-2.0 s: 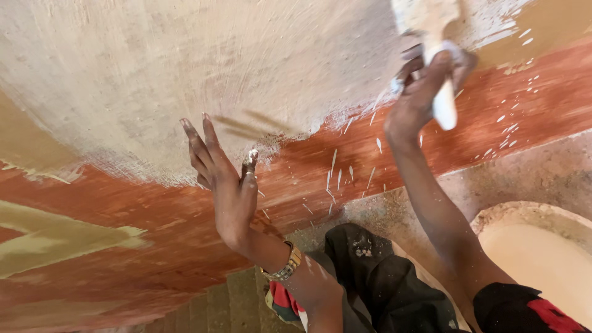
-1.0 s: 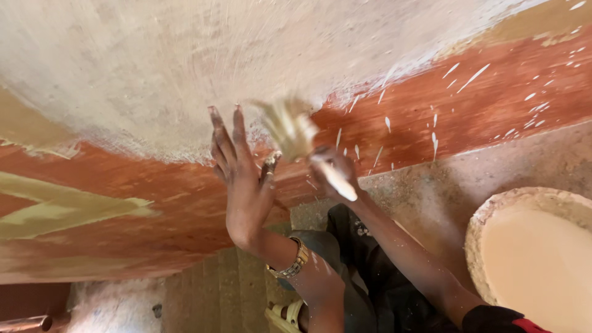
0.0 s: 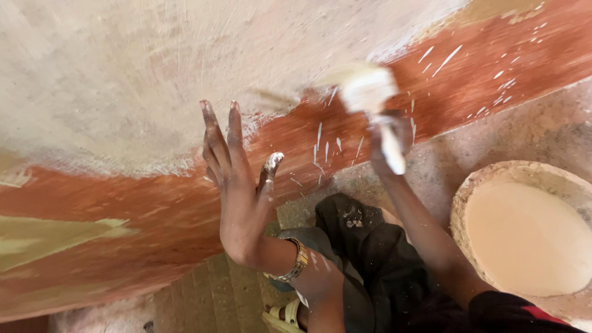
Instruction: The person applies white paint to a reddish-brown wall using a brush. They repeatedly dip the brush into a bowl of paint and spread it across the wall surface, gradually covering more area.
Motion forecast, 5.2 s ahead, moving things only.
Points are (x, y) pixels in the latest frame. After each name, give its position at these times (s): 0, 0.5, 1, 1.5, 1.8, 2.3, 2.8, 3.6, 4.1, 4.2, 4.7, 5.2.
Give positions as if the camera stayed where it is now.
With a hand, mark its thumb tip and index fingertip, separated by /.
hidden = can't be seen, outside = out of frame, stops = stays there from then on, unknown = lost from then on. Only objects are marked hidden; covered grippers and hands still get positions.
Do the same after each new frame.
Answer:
wide paintbrush with white handle: (373, 109) (344, 125) (425, 97) (275, 154) (408, 91) (287, 147) (458, 139) (566, 162) (527, 225) (520, 214) (513, 248) (537, 223)
left hand: (281, 153)/(234, 107) (293, 156)/(251, 106) (275, 161)/(226, 115) (254, 160)/(191, 125) (250, 157)/(191, 125) (261, 160)/(209, 120) (316, 150)/(296, 103) (493, 172)/(520, 142) (510, 189)/(545, 168) (509, 191)/(549, 177) (487, 210)/(521, 201) (497, 211)/(526, 198)
right hand: (375, 126)/(377, 121) (350, 145)/(360, 136) (400, 124)/(407, 115) (294, 162)/(298, 148) (382, 120)/(398, 111) (305, 167)/(303, 162) (457, 149)/(455, 146) (561, 175)/(565, 169) (519, 224)/(520, 223) (520, 217)/(522, 215) (507, 245)/(511, 248) (536, 223)/(536, 226)

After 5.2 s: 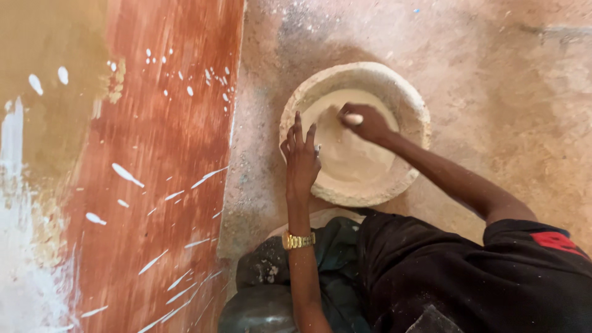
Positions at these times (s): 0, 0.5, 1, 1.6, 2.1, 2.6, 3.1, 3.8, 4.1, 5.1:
wide paintbrush with white handle: (340, 118) (347, 146) (357, 121) (321, 142) (362, 150) (348, 114) (360, 81) (381, 83) (399, 83) (412, 79)
left hand: (316, 151)/(313, 126) (312, 154)/(309, 125) (309, 154)/(308, 131) (305, 152)/(306, 127) (305, 149)/(303, 124) stops
right hand: (340, 121)/(343, 119) (338, 146)/(343, 145) (351, 122)/(354, 120) (324, 144)/(321, 138) (364, 150)/(359, 144) (348, 114)/(346, 114) (355, 84)/(355, 84) (377, 87)/(377, 81) (402, 91)/(401, 80) (421, 72)/(416, 71)

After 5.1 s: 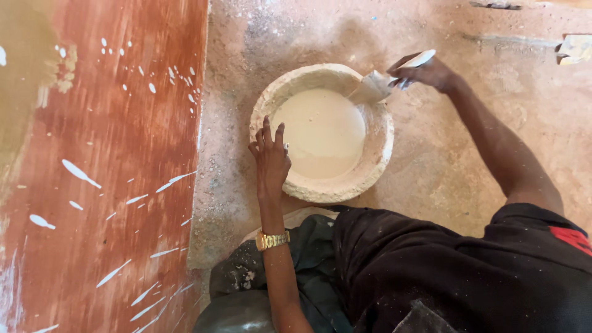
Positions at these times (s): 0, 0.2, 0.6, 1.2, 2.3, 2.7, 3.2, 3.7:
wide paintbrush with white handle: (388, 80) (387, 79) (401, 79) (407, 94) (117, 99) outside outside outside
left hand: (284, 151)/(281, 126) (282, 151)/(279, 126) (284, 154)/(281, 128) (288, 159)/(287, 134) outside outside outside outside
right hand: (397, 73)/(392, 72) (394, 70)/(392, 70) (412, 81)/(405, 75) (417, 92)/(409, 86) (158, 100)/(143, 81) outside outside outside

